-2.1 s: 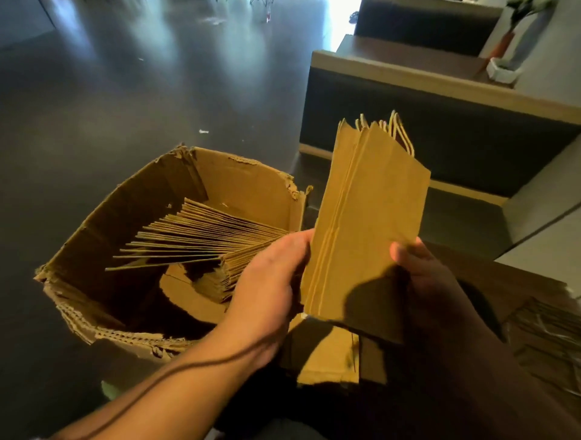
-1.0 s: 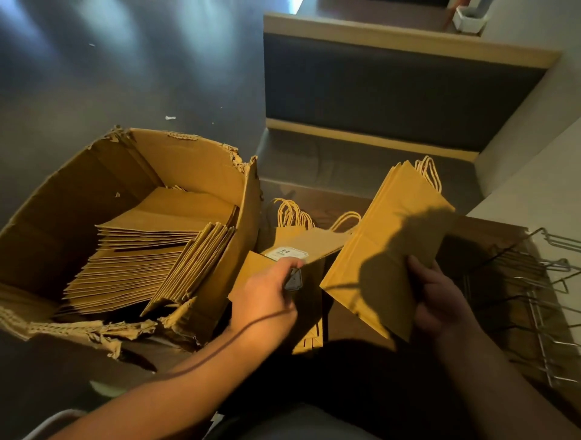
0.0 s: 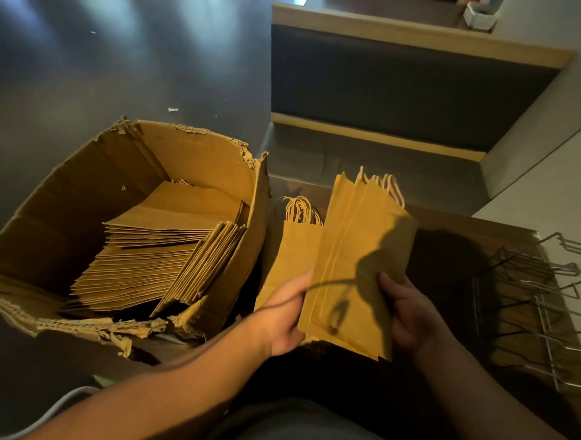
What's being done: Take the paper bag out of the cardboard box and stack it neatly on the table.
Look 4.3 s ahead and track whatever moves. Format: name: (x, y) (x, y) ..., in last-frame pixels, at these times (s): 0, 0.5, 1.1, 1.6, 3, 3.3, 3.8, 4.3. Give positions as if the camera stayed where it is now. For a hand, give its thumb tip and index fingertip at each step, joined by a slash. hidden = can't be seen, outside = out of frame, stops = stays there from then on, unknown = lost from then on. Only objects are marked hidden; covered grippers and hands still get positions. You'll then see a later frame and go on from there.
bunch of brown paper bags: (359, 265) (380, 263) (371, 274) (366, 278) hidden hidden hidden hidden
bunch of brown paper bags: hidden hidden hidden hidden hidden (192, 269) (175, 274) (186, 271)
brown paper bag: hidden (307, 264) (294, 270) hidden hidden hidden hidden hidden
left hand: (324, 271)/(349, 276) (286, 281)/(285, 256) (317, 270)/(328, 263) (286, 275)/(274, 239) (277, 268)/(275, 238) (169, 235)/(168, 200) (184, 281)/(181, 271) (185, 278)/(192, 261)
right hand: (373, 277)/(370, 264) (394, 271)/(387, 257) (385, 284)/(382, 270) (376, 288)/(370, 273) (300, 265)/(309, 228) (210, 249)/(197, 227) (198, 260)/(193, 240) (206, 262)/(204, 229)

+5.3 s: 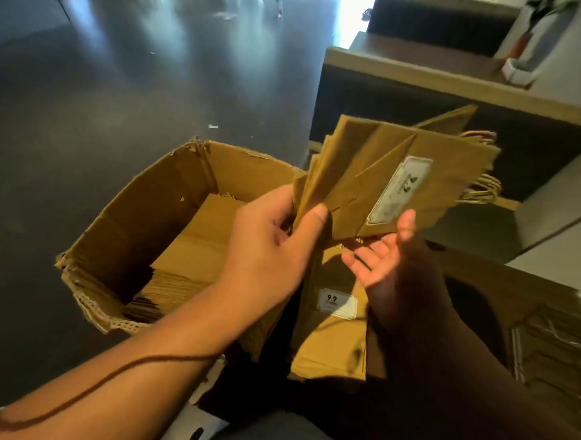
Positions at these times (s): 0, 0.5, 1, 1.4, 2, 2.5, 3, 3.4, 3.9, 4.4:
bunch of brown paper bags: (390, 180) (434, 261) (455, 311) (447, 312) (441, 318) (423, 322) (408, 323) (401, 317) (423, 334) (357, 309)
stack of brown paper bags: (334, 308) (334, 308) (334, 308) (334, 308) (334, 308) (334, 308) (334, 308) (334, 308) (334, 308) (351, 314)
brown paper bag: hidden hidden (384, 277) (368, 248) (349, 295) hidden hidden hidden hidden hidden
brown paper bag: hidden hidden hidden hidden hidden hidden hidden (362, 304) (345, 302) hidden
left hand: (323, 208)/(329, 218) (373, 250)/(387, 244) (365, 305)/(375, 289) (340, 290)/(353, 272) (363, 303)/(374, 316) (329, 289)/(339, 276) (390, 318)/(392, 308) (373, 317)/(396, 334) (332, 298)/(317, 277) (316, 287)/(307, 279)
right hand: (404, 209)/(368, 219) (455, 281)/(454, 259) (469, 326)/(464, 306) (464, 324)/(460, 305) (456, 328)/(455, 311) (435, 329)/(438, 315) (419, 328)/(418, 310) (407, 325)/(402, 306) (437, 338)/(413, 322) (373, 309)/(373, 298)

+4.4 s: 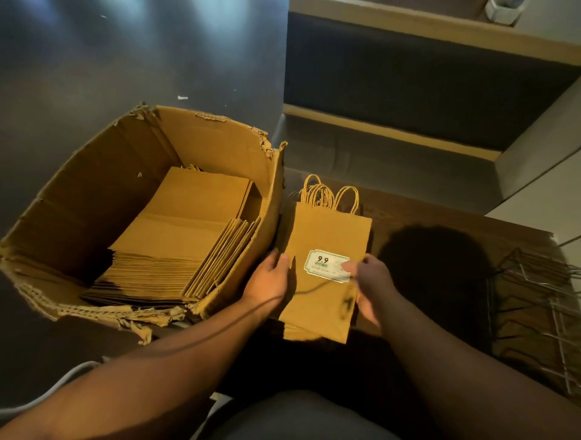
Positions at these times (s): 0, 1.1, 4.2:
stack of brown paper bags: (322, 277) (348, 276) (360, 261)
left hand: (284, 253)/(277, 247) (330, 296)/(316, 277) (341, 287)/(332, 249)
right hand: (343, 269)/(345, 258) (353, 295)/(353, 294) (352, 290)/(359, 268)

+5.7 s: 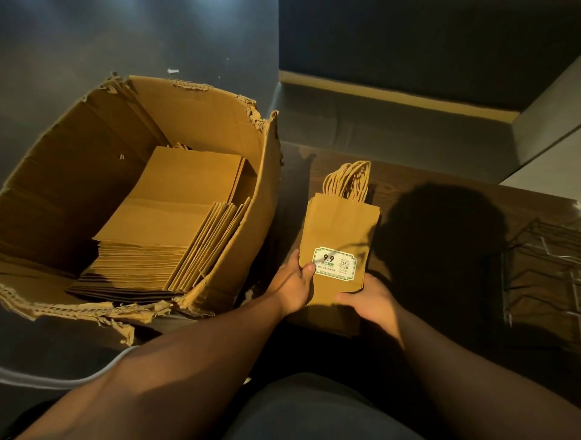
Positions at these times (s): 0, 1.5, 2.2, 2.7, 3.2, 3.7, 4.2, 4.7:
bunch of brown paper bags: (202, 247) (239, 244) (205, 162) (349, 169) (398, 204) (435, 218) (429, 221) (410, 239)
stack of brown paper bags: (336, 263) (328, 276) stops
brown paper bag: hidden hidden hidden hidden hidden (371, 205) (348, 253) (328, 266)
left hand: (316, 260)/(303, 249) (207, 240)/(205, 224) (134, 137)/(147, 139) (324, 219)/(319, 225) (349, 197)/(378, 190) (322, 212)/(327, 203) (309, 239)/(315, 240) (347, 267)/(358, 239)
right hand: (334, 295)/(335, 277) (225, 221)/(229, 199) (234, 211)/(231, 215) (368, 143)/(336, 157) (431, 227)/(429, 211) (455, 246)/(455, 216) (454, 251)/(452, 222) (435, 268)/(432, 244)

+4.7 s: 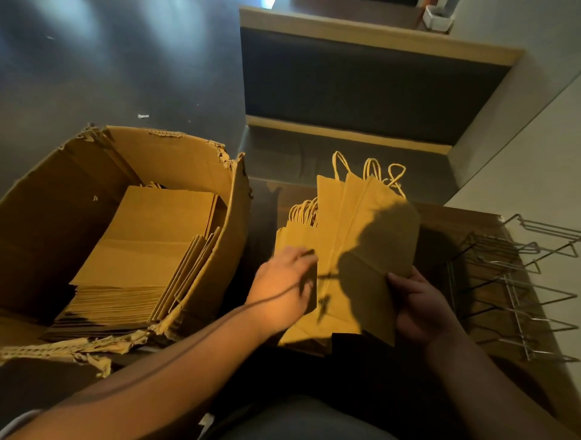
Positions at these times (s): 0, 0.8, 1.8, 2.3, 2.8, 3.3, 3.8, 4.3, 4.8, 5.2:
bunch of brown paper bags: (368, 256) (348, 289) (338, 274) (339, 263) (360, 277) (321, 287) (353, 276) (310, 288) hidden hidden
brown paper bag: hidden hidden hidden (282, 267) (294, 282) hidden hidden hidden hidden hidden
left hand: (313, 283)/(320, 257) (292, 297)/(292, 271) (293, 284)/(290, 276) (297, 268)/(314, 273) (276, 296)/(269, 269) (281, 291)/(282, 295) (276, 299)/(280, 284) (286, 302)/(271, 271) (287, 297)/(272, 258) (288, 293)/(250, 280)
right hand: (386, 277)/(381, 256) (363, 310)/(361, 289) (354, 293)/(351, 270) (344, 287)/(341, 262) (363, 290)/(363, 275) (344, 306)/(340, 286) (349, 282)/(359, 244) (321, 305)/(347, 287) (320, 296)/(336, 260) (317, 274)/(341, 237)

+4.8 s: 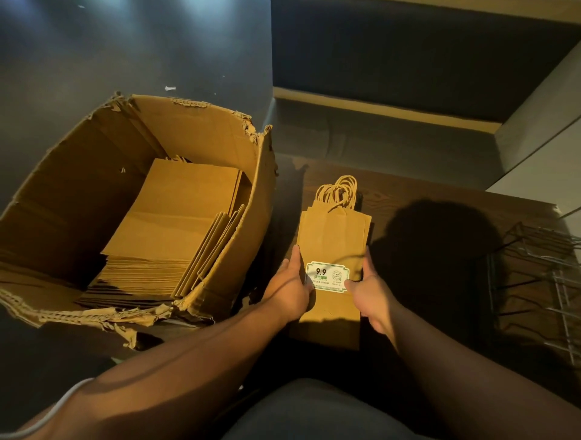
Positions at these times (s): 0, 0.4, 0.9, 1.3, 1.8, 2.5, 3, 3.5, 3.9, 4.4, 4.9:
bunch of brown paper bags: hidden hidden hidden hidden (208, 249) (221, 251) (230, 253) (237, 253) (239, 245) (203, 210) (288, 150)
stack of brown paper bags: (331, 277) (330, 269) (328, 278) (329, 280) (324, 272) (318, 271) stops
left hand: (311, 280)/(296, 240) (312, 276)/(272, 260) (304, 296)/(298, 303) (320, 300)/(305, 312) (300, 301)/(293, 307) (216, 216)/(211, 187) (210, 242)/(211, 244) (216, 247)/(216, 239) (213, 253)/(214, 241) (178, 207)/(180, 193) (228, 208)/(214, 151)
right hand: (344, 282)/(364, 245) (343, 258)/(371, 221) (339, 234)/(346, 208) (340, 242)/(354, 209) (336, 238)/(354, 208) (246, 213)/(241, 177) (233, 230)/(234, 202) (236, 231)/(228, 207) (238, 233)/(224, 210) (238, 236)/(226, 214) (281, 172)/(276, 147)

